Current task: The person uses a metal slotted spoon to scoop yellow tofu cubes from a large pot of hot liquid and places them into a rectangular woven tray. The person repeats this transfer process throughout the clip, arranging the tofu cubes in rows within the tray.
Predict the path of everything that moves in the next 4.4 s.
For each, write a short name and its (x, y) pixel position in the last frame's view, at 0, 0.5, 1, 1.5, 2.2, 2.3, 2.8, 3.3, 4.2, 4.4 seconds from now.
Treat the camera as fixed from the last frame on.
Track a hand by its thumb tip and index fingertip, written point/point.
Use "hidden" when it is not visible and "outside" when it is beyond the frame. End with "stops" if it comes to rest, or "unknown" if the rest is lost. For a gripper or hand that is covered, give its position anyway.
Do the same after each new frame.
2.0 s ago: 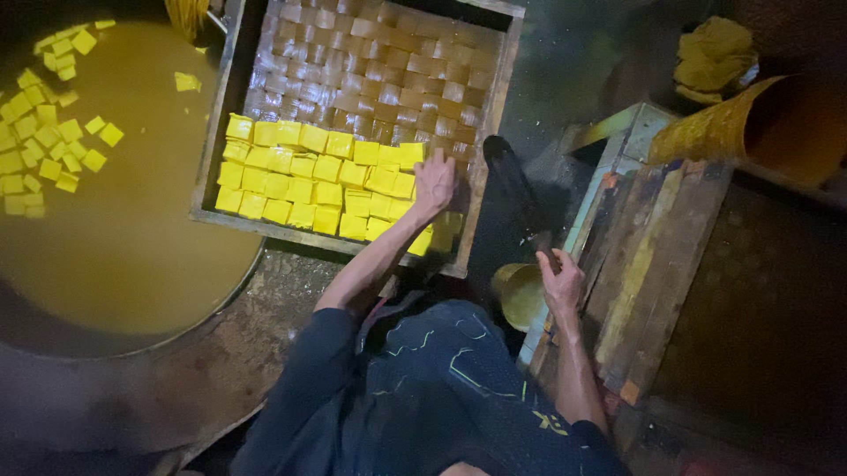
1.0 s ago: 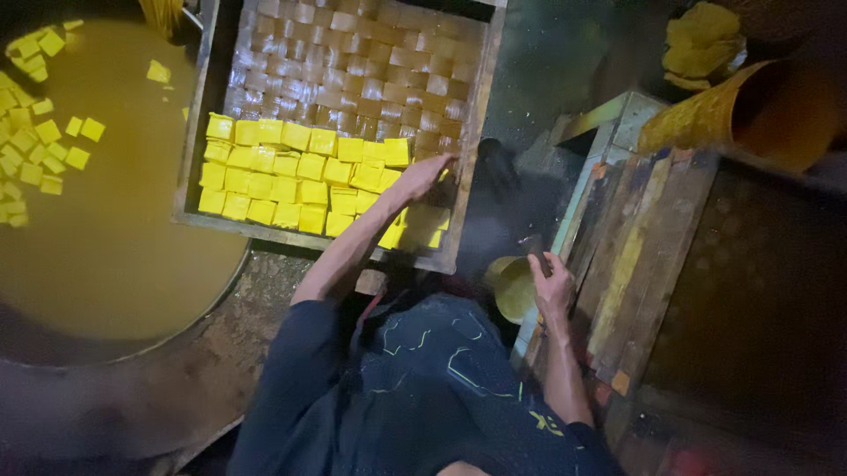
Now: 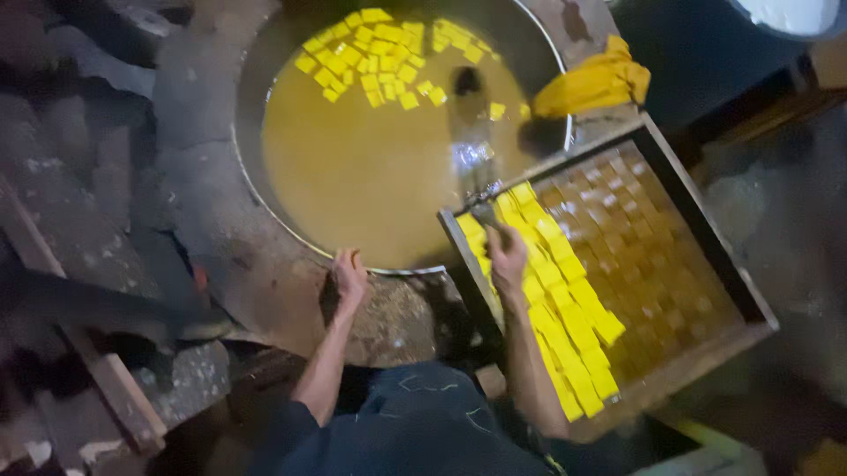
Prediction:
metal slotted spoon: (474, 152) (391, 157) (370, 98) (458, 152) (660, 409) (657, 411) (690, 414) (699, 441) (617, 317) (617, 313)
small bunch of yellow tofu cubes: hidden hidden (361, 70) (444, 116) (638, 371) (626, 369) (621, 366) (619, 373) (610, 356) (608, 353)
left hand: (363, 248)/(356, 240) (386, 269)/(366, 243) (371, 290)/(374, 260) (360, 267)/(350, 256) (469, 313)/(470, 299) (482, 318)/(483, 306) (601, 353)/(622, 339) (621, 357)/(637, 341) (458, 318)/(452, 310) (390, 340)/(371, 348)
right hand: (489, 231)/(490, 226) (396, 171)/(399, 185) (372, 111)/(378, 124) (484, 205)/(484, 209) outside outside outside outside (618, 372)/(620, 360) (630, 367)/(626, 361)

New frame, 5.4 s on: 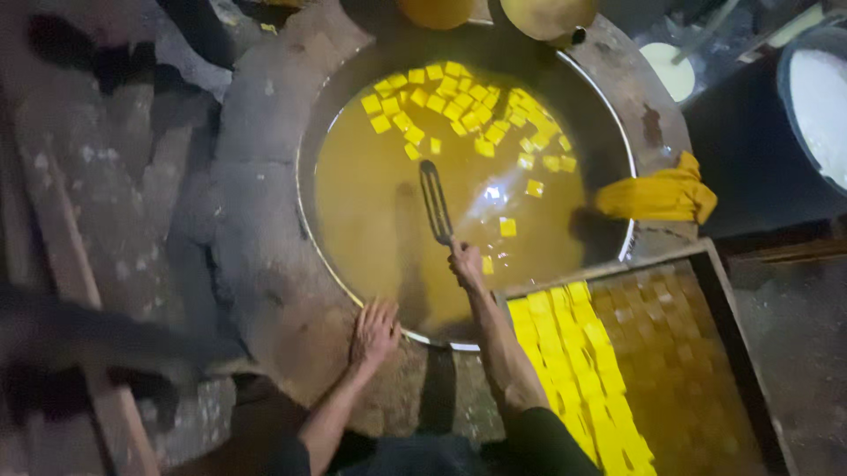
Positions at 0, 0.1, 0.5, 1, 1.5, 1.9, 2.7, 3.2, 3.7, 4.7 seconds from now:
metal slotted spoon: (438, 209) (442, 192) (441, 163) (399, 134) (529, 222) (628, 366) (649, 382) (628, 402) (598, 437) (483, 217)
small bunch of yellow tofu cubes: hidden hidden hidden (393, 104) (524, 189) (622, 333) (609, 332) (601, 340) (596, 322) (596, 322)
left hand: (400, 320)/(395, 300) (399, 326)/(393, 310) (400, 336)/(395, 321) (384, 333)/(389, 318) (380, 333)/(373, 320) (400, 326)/(398, 316) (588, 318)/(606, 306) (604, 322)/(617, 322) (437, 291)/(442, 274) (410, 326)/(397, 298)
right hand: (450, 232)/(448, 252) (454, 209)/(454, 230) (446, 170)/(457, 185) (404, 155)/(406, 167) (542, 280)/(542, 284) (638, 422)/(646, 422) (638, 432)/(655, 438) (621, 461)/(639, 466) outside (478, 234)/(466, 252)

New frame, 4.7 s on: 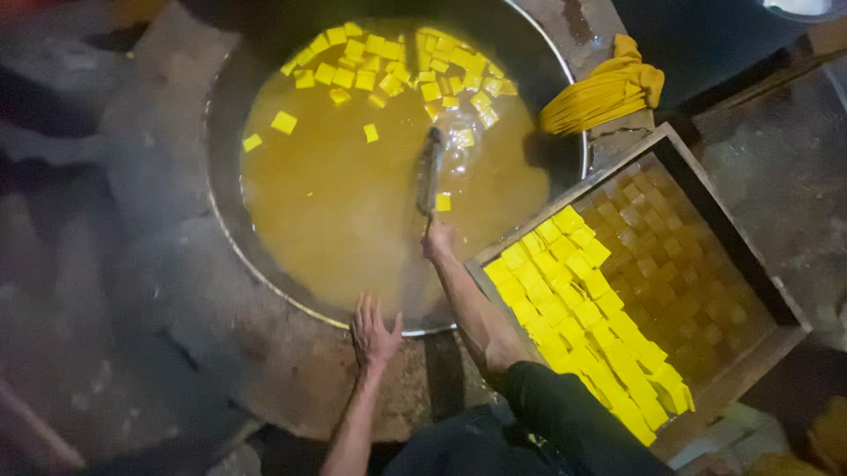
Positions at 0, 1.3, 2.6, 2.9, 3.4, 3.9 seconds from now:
metal slotted spoon: (430, 177) (453, 102) (646, 316) (653, 308) (694, 340) (663, 325)
small bunch of yellow tofu cubes: hidden (455, 64) (634, 292) (624, 296) (650, 318) (628, 298)
left hand: (400, 314)/(376, 292) (398, 324)/(377, 308) (444, 352)/(439, 342) (490, 364)/(491, 351) (642, 299)/(666, 281) (512, 303)/(504, 285)
right hand: (432, 196)/(426, 220) (448, 114)/(449, 133) (673, 362)/(677, 357) (663, 356)/(682, 352) (692, 408)/(702, 403) (656, 389)/(653, 387)

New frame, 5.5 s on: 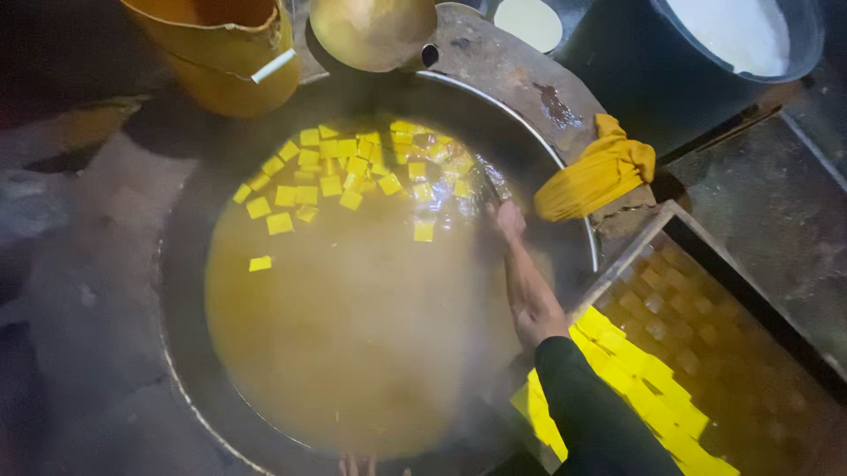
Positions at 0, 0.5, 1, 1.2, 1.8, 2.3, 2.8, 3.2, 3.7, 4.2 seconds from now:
metal slotted spoon: (490, 188) (448, 189) (425, 193) (426, 198) (723, 449) (752, 467) outside (801, 460) (381, 316) (360, 261)
pair of yellow tofu cubes: hidden (430, 160) (411, 164) (415, 158) (696, 412) (692, 443) (713, 458) (728, 445) (728, 445) hidden
right hand: (482, 202)/(499, 206) (451, 199)/(466, 196) (427, 215)/(432, 225) (444, 234)/(442, 249) outside outside outside outside (425, 341)/(431, 354) (367, 275)/(377, 287)

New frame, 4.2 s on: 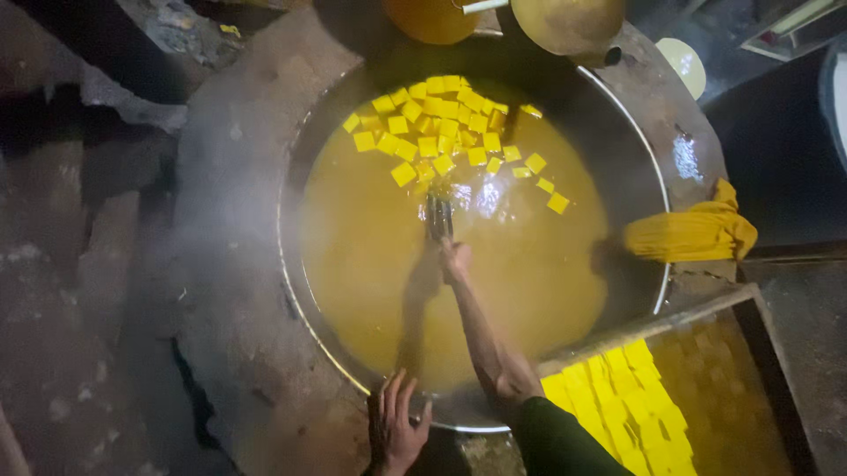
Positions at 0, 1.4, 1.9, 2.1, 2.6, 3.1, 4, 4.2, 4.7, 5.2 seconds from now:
metal slotted spoon: (439, 216) (453, 155) (586, 322) (660, 459) (686, 469) (681, 391) outside outside outside (487, 250)
small bunch of yellow tofu cubes: hidden (452, 110) (578, 282) (658, 415) (681, 432) (645, 354) (649, 360) (636, 348) (652, 369) (652, 369)
left hand: (428, 403)/(412, 379) (417, 394)/(402, 370) (403, 385)/(382, 362) (389, 388)/(377, 373) (475, 429)/(469, 419) (395, 469)/(389, 460) (695, 396)/(712, 379) (662, 392)/(675, 376) (532, 371)/(529, 358) (427, 382)/(400, 340)
right hand: (441, 230)/(442, 244) (457, 184)/(453, 197) (611, 385)/(601, 384) outside outside (679, 428)/(694, 431) outside outside outside (501, 307)/(492, 319)

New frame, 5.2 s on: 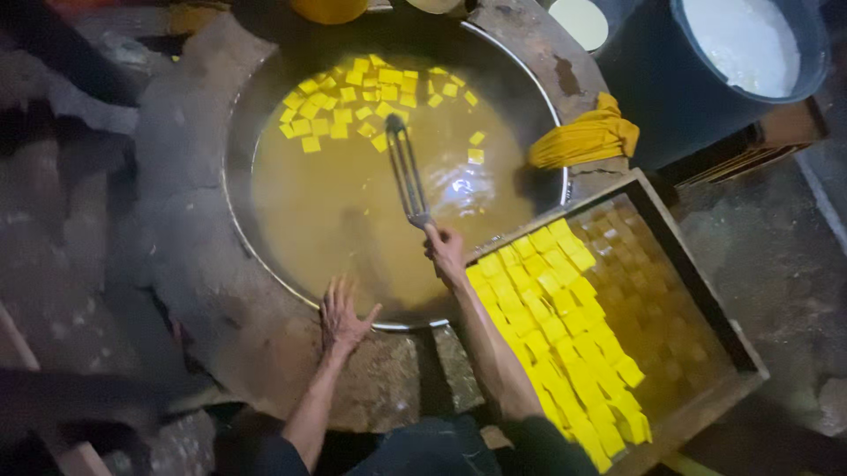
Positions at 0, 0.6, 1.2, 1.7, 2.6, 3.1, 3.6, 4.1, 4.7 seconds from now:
metal slotted spoon: (408, 178) (402, 141) (481, 188) (661, 440) outside outside (505, 205) (379, 200) (354, 154)
pair of yellow tofu cubes: hidden (397, 111) (481, 151) (666, 410) (643, 425) (646, 415) (646, 415) hidden hidden
left hand: (381, 304)/(352, 273) (377, 325)/(359, 307) (338, 314)/(333, 308) (389, 317)/(396, 310) (632, 420)/(651, 416) (561, 431)/(576, 419) (374, 304)/(358, 283) (393, 326)/(376, 301) (387, 333)/(378, 311)
right hand: (429, 224)/(426, 239) (402, 157)/(408, 168) (496, 246)/(496, 248) outside outside outside (508, 298)/(506, 290) (389, 217)/(397, 233) (368, 184)/(371, 194)

